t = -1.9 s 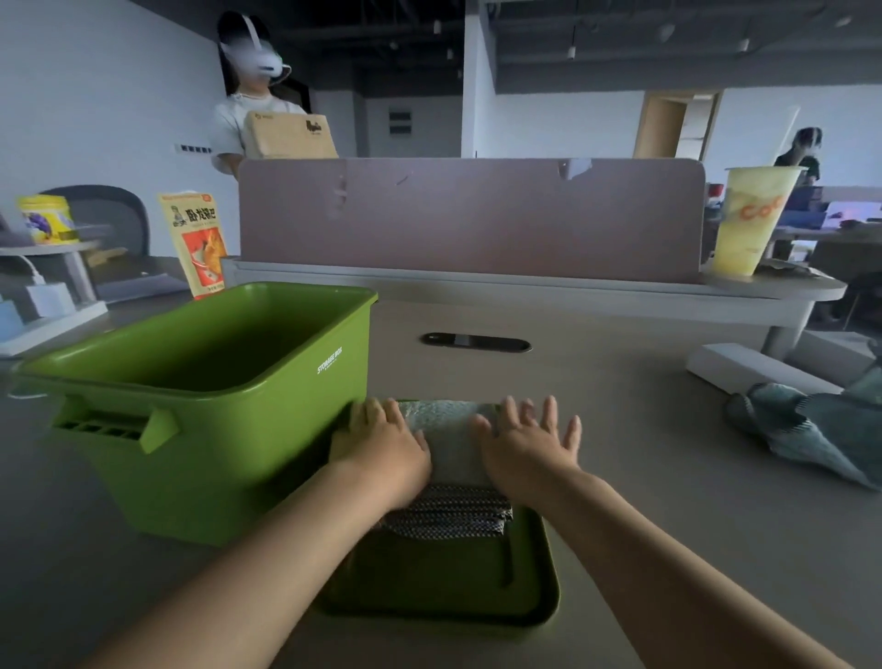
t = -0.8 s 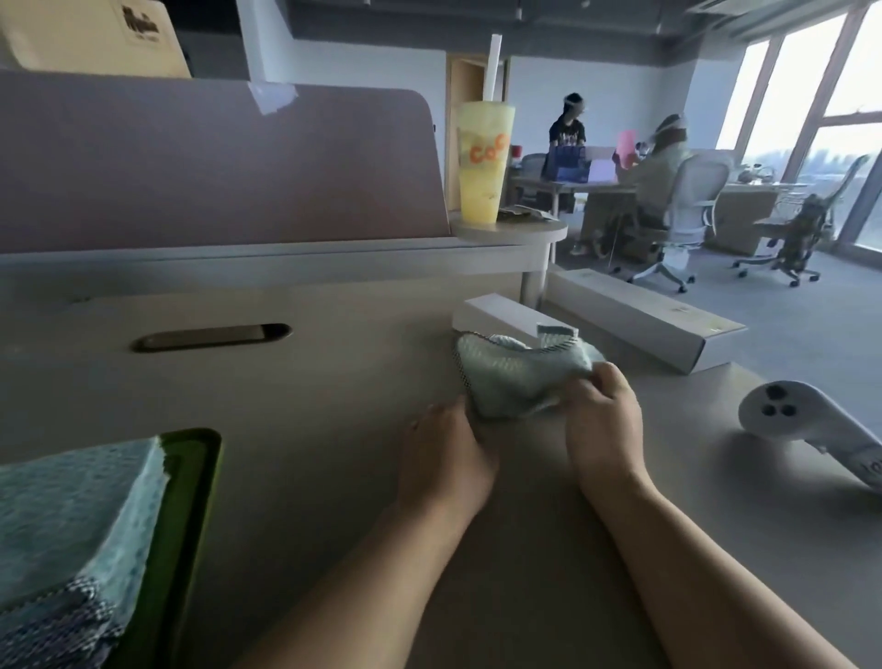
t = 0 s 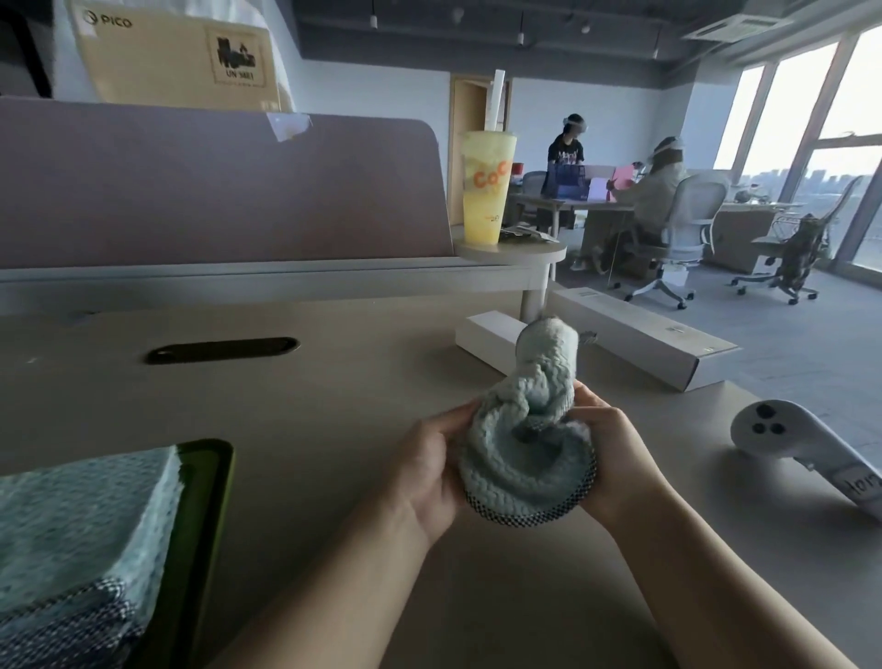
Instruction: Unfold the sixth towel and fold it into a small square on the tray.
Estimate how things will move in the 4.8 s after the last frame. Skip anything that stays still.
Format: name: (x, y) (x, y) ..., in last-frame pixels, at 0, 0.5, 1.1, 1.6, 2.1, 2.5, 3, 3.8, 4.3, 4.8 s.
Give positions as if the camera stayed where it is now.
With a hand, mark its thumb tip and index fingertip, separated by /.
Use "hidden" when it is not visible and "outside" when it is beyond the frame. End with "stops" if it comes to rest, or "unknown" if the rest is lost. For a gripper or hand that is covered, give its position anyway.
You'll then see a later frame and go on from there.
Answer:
pale green towel with checkered trim: (531, 435) (441, 400) (316, 336) (326, 339) (280, 371) (281, 378) (320, 361) (311, 339) (299, 320) (299, 324)
left hand: (497, 406)/(524, 414) (456, 390)/(473, 381) (226, 211)/(255, 244) (160, 217)/(179, 231) (181, 209)/(187, 210) (196, 208)/(228, 197) (180, 260)/(137, 240) (186, 295)/(183, 225) (157, 243)/(128, 233) (130, 167)/(136, 208)
right hand: (534, 425)/(515, 377) (475, 380)/(446, 351) (474, 175)/(380, 221) (467, 265)/(445, 274) (435, 302)/(417, 299) (379, 412)/(363, 431) (455, 310)/(438, 281) (477, 310)/(463, 268) (481, 287)/(477, 281) (487, 305)/(499, 331)

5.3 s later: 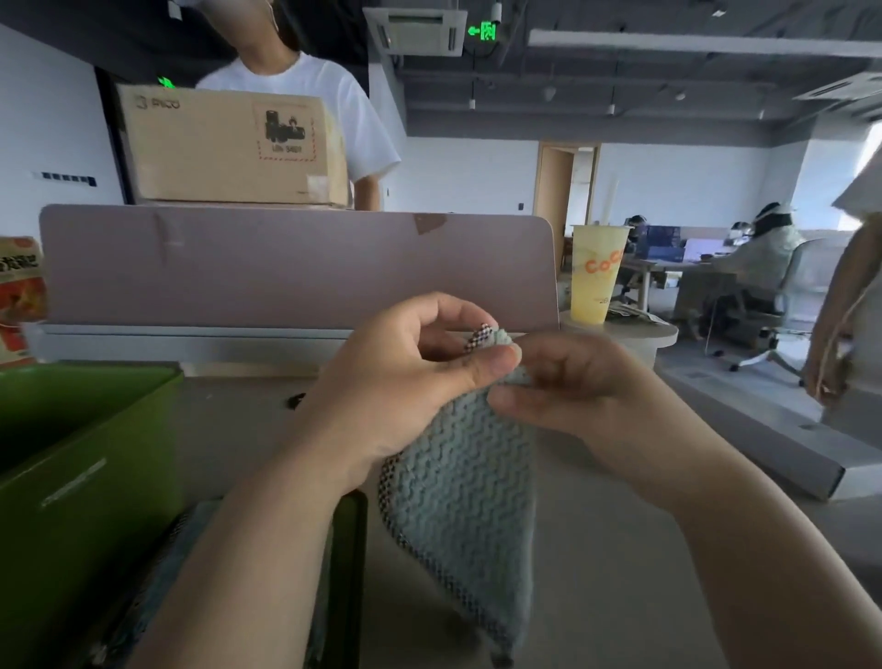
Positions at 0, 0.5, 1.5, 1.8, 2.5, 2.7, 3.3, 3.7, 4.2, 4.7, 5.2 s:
pale green towel with checkered trim: (466, 490) (516, 467) (469, 476) (472, 489) (492, 463) (533, 466) (510, 447) (509, 454) (470, 402) (433, 389) (523, 427)
left hand: (545, 355)/(505, 328) (507, 347)/(502, 313) (508, 332)/(503, 318) (519, 343)/(485, 329) (462, 293)/(492, 300) (466, 328)/(492, 341) (461, 325)/(494, 343) (457, 321)/(494, 337) (387, 298)/(414, 308) (365, 295)/(397, 309) (468, 341)/(478, 354)
right hand: (484, 398)/(469, 372) (557, 368)/(565, 324) (552, 329)/(552, 337) (553, 323)/(565, 318) (566, 315)/(533, 326) (569, 307)/(546, 321) (550, 320)/(518, 344) (551, 321)/(520, 346) (533, 359)/(500, 378) (521, 389)/(481, 406) (557, 336)/(559, 290)

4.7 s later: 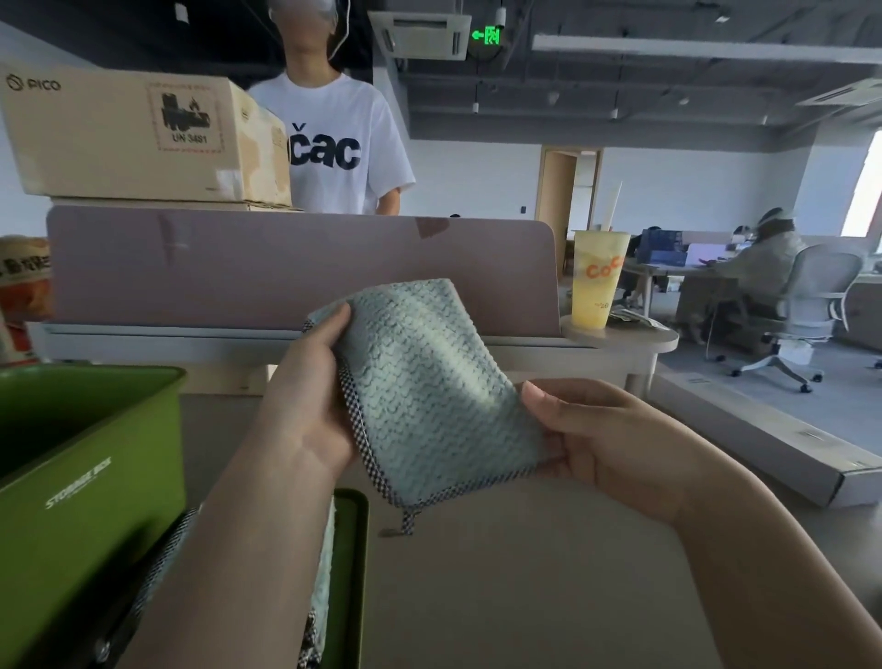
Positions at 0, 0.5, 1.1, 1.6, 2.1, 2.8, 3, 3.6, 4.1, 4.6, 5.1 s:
pale green towel with checkered trim: (434, 393) (523, 432) (491, 411) (496, 399) (505, 403) (503, 395) (509, 387) (522, 361) (442, 396) (253, 498) (237, 530)
left hand: (368, 300)/(399, 314) (469, 346)/(479, 359) (463, 346)/(466, 302) (448, 318)/(457, 294) (457, 325)/(457, 321) (435, 295)/(449, 303) (443, 301)/(460, 296) (487, 376)/(489, 349) (387, 403)/(399, 388) (198, 502)/(196, 476) (186, 547)/(192, 533)
right hand: (521, 394)/(481, 410) (557, 342)/(560, 297) (571, 376)/(553, 339) (569, 354)/(548, 318) (579, 339)/(556, 324) (569, 325)/(514, 344) (547, 349)/(510, 352) (552, 338)/(520, 342) (477, 382)/(454, 382) (296, 495)/(286, 492) (287, 523)/(290, 528)

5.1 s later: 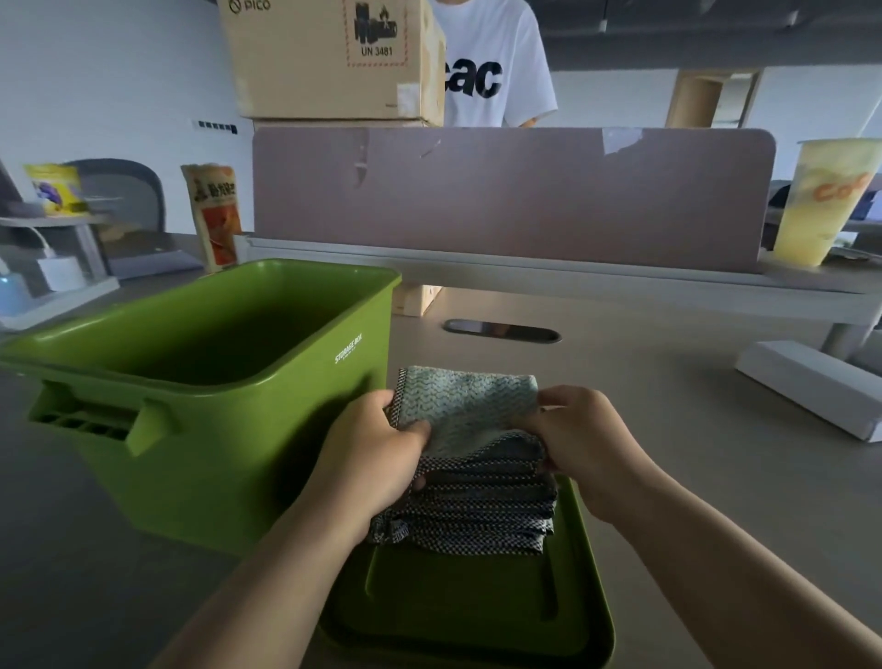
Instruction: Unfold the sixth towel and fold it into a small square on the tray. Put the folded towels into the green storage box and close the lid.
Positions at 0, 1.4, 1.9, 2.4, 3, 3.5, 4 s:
pale green towel with checkered trim: (464, 411) (462, 454) (476, 432) (481, 413) (529, 481) (321, 180) (228, 240)
stack of folded pale green towels: (469, 503) (469, 503) (480, 497) (486, 472) (518, 431) (340, 269) (266, 297)
green storage box: (220, 393) (220, 393) (220, 393) (220, 393) (220, 393) (220, 393) (290, 446)
left hand: (425, 418)/(428, 407) (450, 435)/(452, 404) (436, 416)/(413, 385) (466, 380)/(434, 374) (523, 433)/(489, 386) (302, 121)/(313, 173) (179, 289)/(182, 311)
right hand: (505, 413)/(506, 418) (473, 429)/(463, 400) (493, 423)/(504, 438) (514, 402)/(499, 395) (537, 469)/(520, 395) (344, 172)/(317, 174) (251, 238)/(238, 251)

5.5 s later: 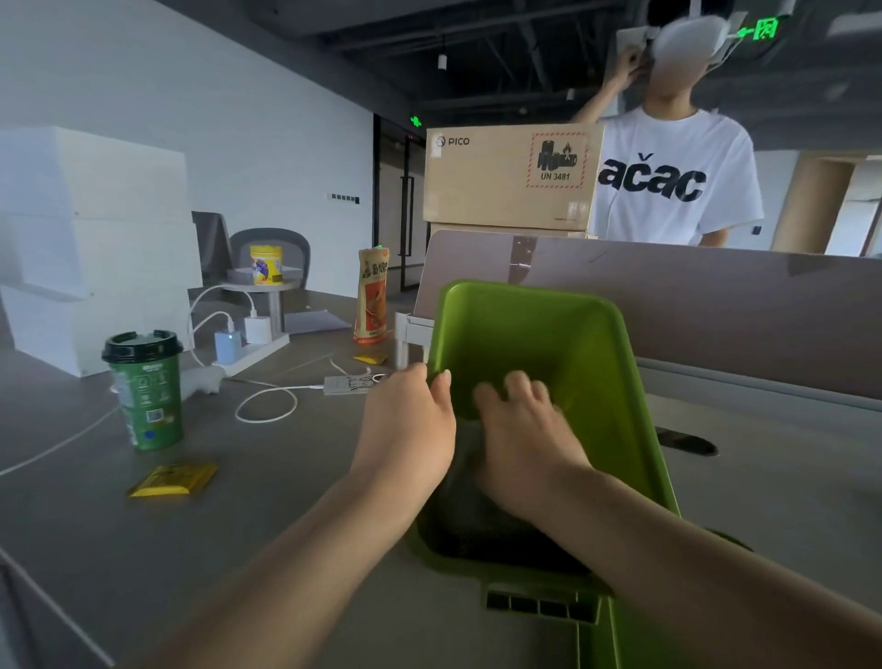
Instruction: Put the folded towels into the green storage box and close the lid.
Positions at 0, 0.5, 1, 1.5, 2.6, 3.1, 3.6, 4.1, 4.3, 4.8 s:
stack of folded pale green towels: (475, 497) (504, 487) hidden hidden hidden hidden hidden hidden hidden hidden
green storage box: (537, 448) (523, 454) (517, 477) (539, 489) (530, 494) (530, 494) (530, 494) (530, 494) (530, 494) (574, 535)
green tray-like box lid: (627, 641) (627, 641) (627, 641) (712, 657) outside outside (708, 404) (528, 409) (527, 409) (629, 455)
left hand: (440, 357)/(434, 395) (440, 364)/(428, 389) (449, 380)/(429, 379) (577, 349)/(559, 333) (742, 590)/(671, 545) (747, 365)/(781, 426) (549, 337)/(535, 349) (429, 378)/(413, 377) (429, 381)/(417, 381) (591, 390)/(502, 389)
right hand: (476, 447)/(473, 386) (494, 417)/(484, 380) (583, 400)/(575, 397) (674, 517)/(671, 515) outside outside (721, 388)/(695, 376) (580, 395)/(582, 399) (582, 400)/(579, 392) (659, 423)/(651, 446)

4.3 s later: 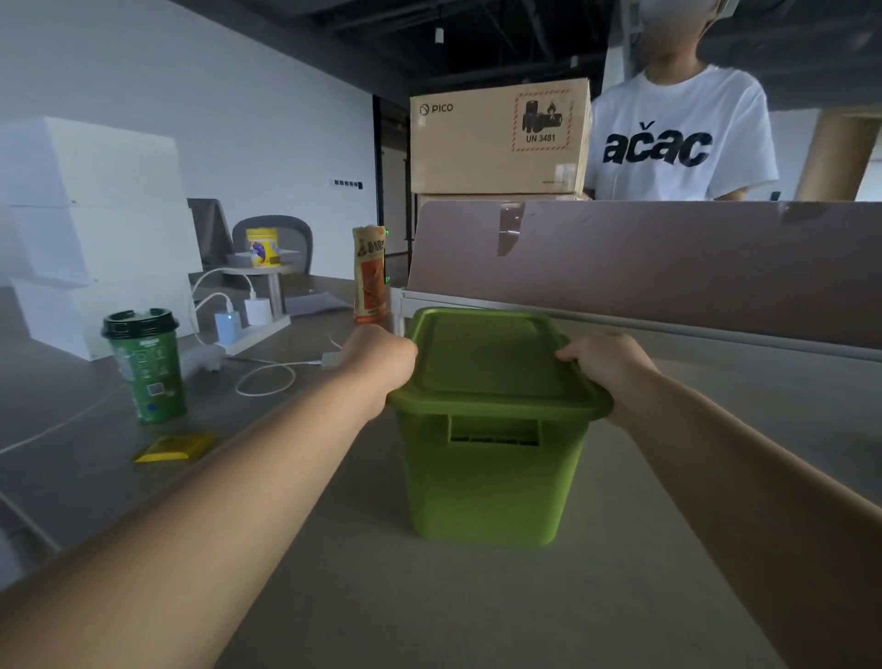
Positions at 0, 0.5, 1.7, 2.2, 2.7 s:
green storage box: (492, 444) (539, 476) (732, 531) stops
green tray-like box lid: (493, 359) (573, 386) (716, 413) (709, 407) (723, 410)
left hand: (408, 343)/(399, 345) (561, 341)/(480, 347) (650, 372)/(608, 331) (614, 360)/(588, 345) (603, 349)/(596, 342)
right hand: (560, 356)/(558, 349) (628, 370)/(622, 393) (745, 377)/(731, 348) (729, 379)/(712, 386) (754, 374)/(745, 391)

